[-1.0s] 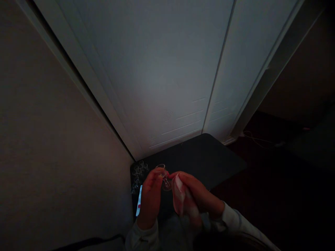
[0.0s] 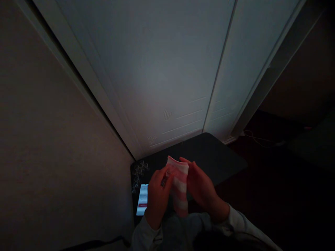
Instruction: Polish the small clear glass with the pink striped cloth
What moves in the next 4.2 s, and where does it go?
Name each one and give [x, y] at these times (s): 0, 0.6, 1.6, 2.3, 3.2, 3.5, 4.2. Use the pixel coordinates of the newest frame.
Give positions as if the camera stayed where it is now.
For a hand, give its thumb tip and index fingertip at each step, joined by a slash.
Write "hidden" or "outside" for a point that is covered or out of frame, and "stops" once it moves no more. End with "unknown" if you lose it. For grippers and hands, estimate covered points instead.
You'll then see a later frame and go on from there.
small clear stemmed glass: [165, 178] [169, 178] [168, 175] [168, 175] [173, 169] [176, 167] [178, 172]
pink and white striped cloth: [179, 183] [176, 184] [176, 179] [173, 180] [177, 177] [180, 173] [188, 195]
left hand: [170, 175]/[171, 169] [172, 177]/[175, 167] [165, 171]/[166, 171] [166, 173]/[164, 170] [171, 176]/[167, 173] [176, 178]/[176, 167] [171, 177]/[170, 165]
right hand: [190, 162]/[181, 159] [177, 179]/[174, 163] [177, 183]/[177, 171] [182, 173]/[178, 167] [187, 165]/[182, 158] [186, 165]/[179, 161] [184, 175]/[174, 172]

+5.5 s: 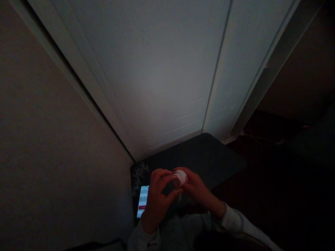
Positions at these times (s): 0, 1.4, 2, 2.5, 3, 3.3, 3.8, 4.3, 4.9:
small clear stemmed glass: [175, 181] [168, 174] [173, 178] [172, 176] [174, 178] [169, 175] [170, 177] [172, 176] [177, 180]
pink and white striped cloth: [181, 180] [188, 175] [184, 181] [186, 185] [184, 181] [181, 181] [181, 190] [184, 173] [184, 172]
left hand: [180, 187]/[177, 178] [159, 171]/[163, 177] [176, 184]/[175, 175] [171, 176]/[171, 173] [169, 175]/[171, 173] [172, 177]/[171, 173] [173, 177]/[171, 174] [168, 177]/[166, 173] [176, 180]/[175, 179]
right hand: [177, 183]/[173, 173] [191, 171]/[183, 180] [187, 169]/[177, 172] [181, 173]/[179, 169] [186, 169]/[183, 169] [184, 168]/[178, 175] [175, 181]/[178, 180] [189, 159]/[186, 163] [188, 160]/[183, 166]

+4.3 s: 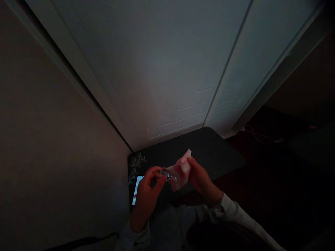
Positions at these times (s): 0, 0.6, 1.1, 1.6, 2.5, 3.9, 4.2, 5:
small clear stemmed glass: [167, 175] [172, 178] [169, 181] [146, 203] [185, 157] [163, 160] [167, 154] [174, 147]
pink and white striped cloth: [181, 172] [180, 170] [182, 187] [157, 218] [197, 166] [174, 170] [179, 163] [186, 156]
left hand: [163, 176]/[162, 171] [171, 178]/[170, 176] [172, 182]/[170, 176] [148, 204]/[147, 198] [186, 156]/[184, 157] [164, 160]/[163, 158] [168, 153]/[168, 152] [174, 145]/[175, 147]
right hand: [186, 158]/[183, 161] [185, 158]/[180, 163] [177, 172]/[170, 172] [150, 210]/[154, 208] [189, 150]/[190, 160] [166, 158]/[167, 163] [175, 146]/[173, 156] [180, 148]/[181, 150]

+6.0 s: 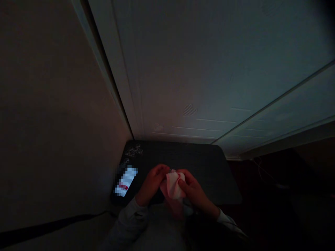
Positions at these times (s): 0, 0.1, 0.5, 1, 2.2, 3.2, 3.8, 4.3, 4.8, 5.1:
small clear stemmed glass: [171, 172] [174, 172] [188, 174] [187, 169] [184, 179] [182, 180] [185, 182] [187, 181] [187, 176] [186, 174]
pink and white striped cloth: [174, 188] [177, 189] [198, 189] [197, 183] [193, 185] [189, 184] [195, 190] [196, 189] [197, 184] [194, 181]
left hand: [170, 168]/[169, 173] [174, 167]/[173, 173] [189, 168]/[188, 172] [187, 173]/[184, 166] [189, 182]/[189, 174] [186, 181]/[183, 180] [185, 177]/[184, 178] [188, 178]/[186, 181] [190, 179]/[185, 173] [188, 178]/[184, 174]
right hand: [179, 180]/[175, 175] [181, 183]/[178, 178] [204, 176]/[198, 180] [202, 165]/[196, 168] [193, 170]/[188, 174] [194, 175]/[187, 174] [201, 181]/[192, 177] [202, 178]/[194, 177] [199, 170]/[195, 173] [200, 169]/[191, 170]

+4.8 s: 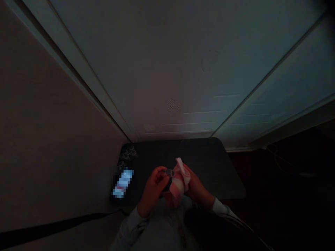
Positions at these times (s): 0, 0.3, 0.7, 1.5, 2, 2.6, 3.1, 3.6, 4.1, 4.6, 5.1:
pink and white striped cloth: [178, 181] [176, 178] [172, 181] [170, 185] [171, 185] [173, 176] [179, 183] [177, 181] [173, 177] [174, 179] [176, 181]
right hand: [180, 166]/[177, 170] [181, 165]/[175, 167] [175, 173]/[170, 171] [169, 178]/[167, 181] [169, 178]/[168, 181] [179, 165]/[171, 167] [180, 166]/[176, 168] [178, 165]/[175, 168] [177, 169]/[172, 166] [175, 168]/[172, 170] [177, 165]/[172, 171]

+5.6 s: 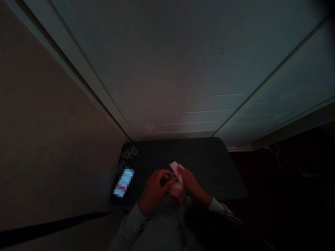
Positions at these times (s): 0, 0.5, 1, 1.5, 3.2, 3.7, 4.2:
small clear stemmed glass: [170, 176] [168, 176] [167, 174] [166, 177] [170, 179] [167, 178] [166, 169]
pink and white striped cloth: [177, 182] [175, 180] [177, 169] [172, 183] [177, 183] [173, 177] [173, 172]
left hand: [173, 181]/[171, 174] [167, 173]/[167, 181] [164, 171]/[164, 181] [167, 175]/[166, 182] [174, 184]/[174, 177] [170, 179]/[169, 172] [166, 174]/[164, 167]
right hand: [178, 166]/[174, 173] [177, 169]/[174, 171] [184, 164]/[177, 162] [171, 178]/[169, 180] [174, 172]/[172, 172] [176, 168]/[171, 172] [179, 166]/[173, 163]

